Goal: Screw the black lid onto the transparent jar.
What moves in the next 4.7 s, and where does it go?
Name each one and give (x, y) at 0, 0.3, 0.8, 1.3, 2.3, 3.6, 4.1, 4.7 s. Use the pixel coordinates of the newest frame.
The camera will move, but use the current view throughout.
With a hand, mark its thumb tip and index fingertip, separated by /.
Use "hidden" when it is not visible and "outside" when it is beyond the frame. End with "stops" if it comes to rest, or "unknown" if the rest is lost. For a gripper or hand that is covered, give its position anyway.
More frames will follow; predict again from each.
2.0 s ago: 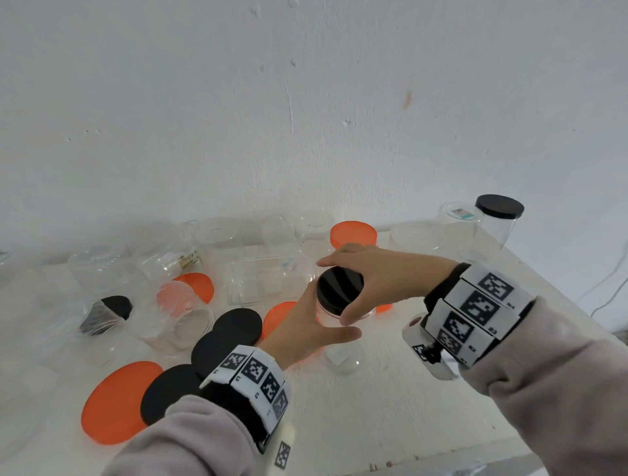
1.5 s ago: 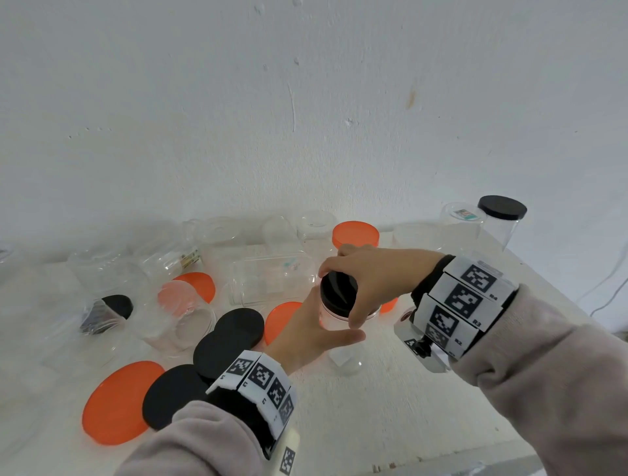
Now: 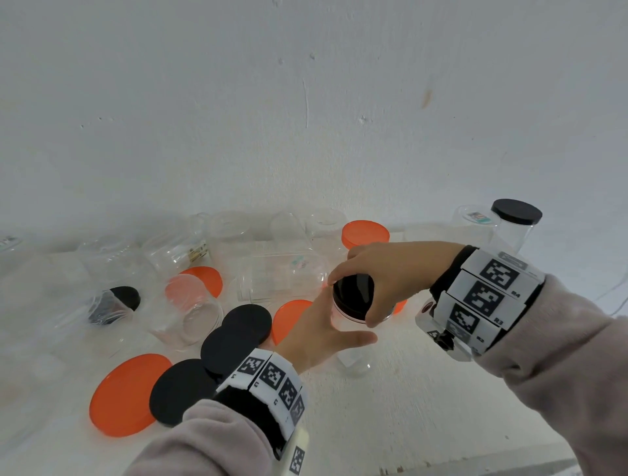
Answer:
right hand: (363, 322)/(326, 282) (371, 319)/(326, 287) (353, 322)/(327, 280) (371, 322)/(327, 286) (361, 327)/(329, 285) (349, 324)/(349, 290) (355, 328)/(325, 282) (342, 323)/(342, 296)

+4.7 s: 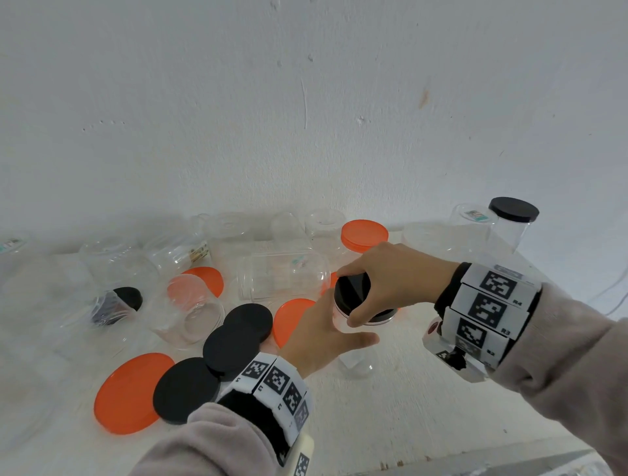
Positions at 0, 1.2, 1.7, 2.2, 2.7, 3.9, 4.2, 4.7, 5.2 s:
right hand: (342, 320)/(341, 294) (359, 327)/(327, 284) (347, 322)/(324, 279) (357, 326)/(321, 285) (337, 318)/(336, 294) (357, 326)/(329, 282) (356, 328)/(324, 290) (339, 319)/(346, 299) (363, 329)/(323, 289)

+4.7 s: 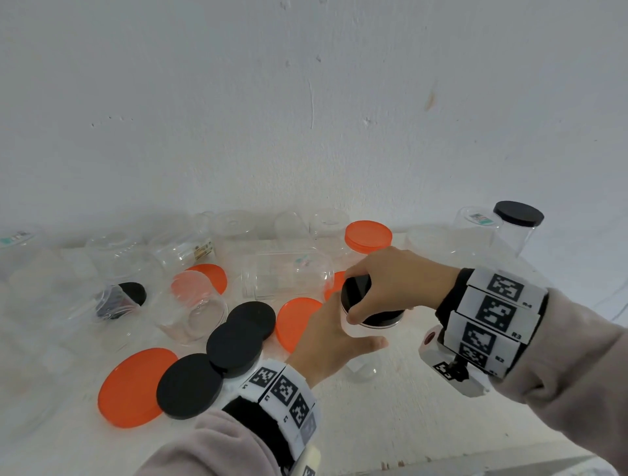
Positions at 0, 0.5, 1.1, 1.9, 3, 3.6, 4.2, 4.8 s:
right hand: (343, 318)/(350, 298) (367, 329)/(327, 288) (354, 325)/(339, 287) (358, 327)/(340, 285) (352, 324)/(333, 288) (358, 329)/(333, 289) (362, 327)/(330, 294) (376, 331)/(329, 297)

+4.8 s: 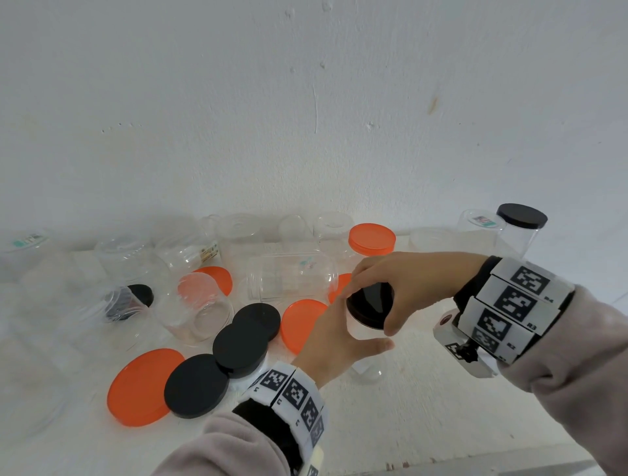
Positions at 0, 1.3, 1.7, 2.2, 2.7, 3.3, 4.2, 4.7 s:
black lid: (376, 304) (374, 306) (377, 304) (376, 304) (377, 303) (376, 305) (376, 299) (420, 298)
tall transparent jar: (370, 350) (369, 351) (370, 351) (371, 351) (370, 351) (370, 351) (374, 351) (403, 342)
orange lid: (303, 324) (303, 324) (303, 324) (303, 324) (303, 324) (303, 324) (303, 324) (323, 325)
left hand: (393, 341)/(367, 284) (393, 344)/(369, 289) (392, 342)/(368, 292) (392, 340)/(367, 291) (393, 341)/(367, 293) (392, 342)/(368, 293) (393, 342)/(370, 284) (343, 350)/(325, 292)
right hand: (380, 331)/(334, 298) (381, 335)/(336, 296) (348, 325)/(345, 284) (351, 321)/(342, 285) (361, 330)/(343, 288) (369, 331)/(337, 288) (350, 312)/(344, 277) (389, 323)/(381, 277)

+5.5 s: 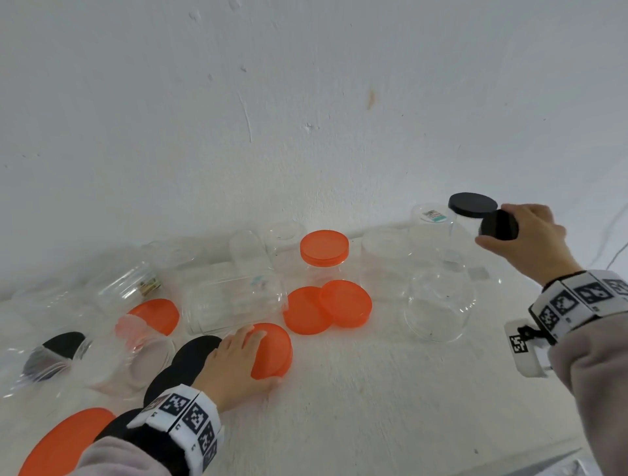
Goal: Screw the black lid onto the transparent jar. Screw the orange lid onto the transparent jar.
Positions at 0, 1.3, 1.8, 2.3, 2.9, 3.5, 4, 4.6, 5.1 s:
orange lid: (267, 350) (268, 353) (249, 345) (222, 340) (221, 338) (236, 340) (270, 345) (300, 356) (287, 360)
wide transparent jar: (439, 303) (431, 316) (370, 354) (264, 387) (243, 387) (260, 374) (283, 392) (288, 408) (271, 412)
left hand: (282, 375)/(263, 326) (288, 374)/(267, 329) (265, 356)/(252, 326) (226, 327)/(228, 317) (224, 328)/(220, 309) (247, 340)/(234, 308) (293, 367)/(266, 314) (325, 388)/(288, 316) (297, 410)/(266, 326)
right hand: (480, 241)/(501, 212) (403, 287)/(438, 264) (368, 345)/(378, 287) (298, 370)/(310, 329) (279, 368)/(313, 339) (297, 396)/(305, 327) (315, 408)/(312, 333) (315, 406)/(315, 339) (309, 394)/(278, 306)

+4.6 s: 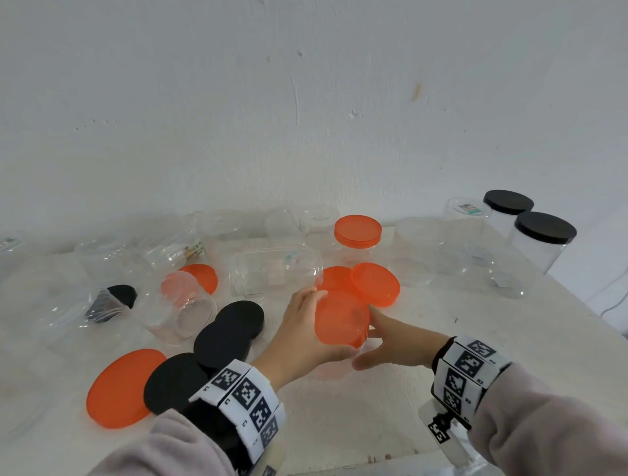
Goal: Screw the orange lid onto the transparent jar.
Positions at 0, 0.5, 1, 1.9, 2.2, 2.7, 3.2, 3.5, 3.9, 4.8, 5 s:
orange lid: (341, 318) (331, 320) (331, 325) (333, 327) (333, 324) (334, 324) (332, 325) stops
left hand: (362, 349)/(327, 285) (333, 368)/(304, 294) (335, 364)/(316, 303) stops
right hand: (348, 367)/(347, 312) (346, 353)/(320, 275) (323, 361)/(304, 294) (316, 347)/(294, 301) (316, 346)/(315, 287) (315, 346)/(315, 289) (306, 347)/(316, 290) (308, 348)/(303, 295) (323, 355)/(296, 296) (298, 342)/(309, 289) (326, 362)/(295, 298)

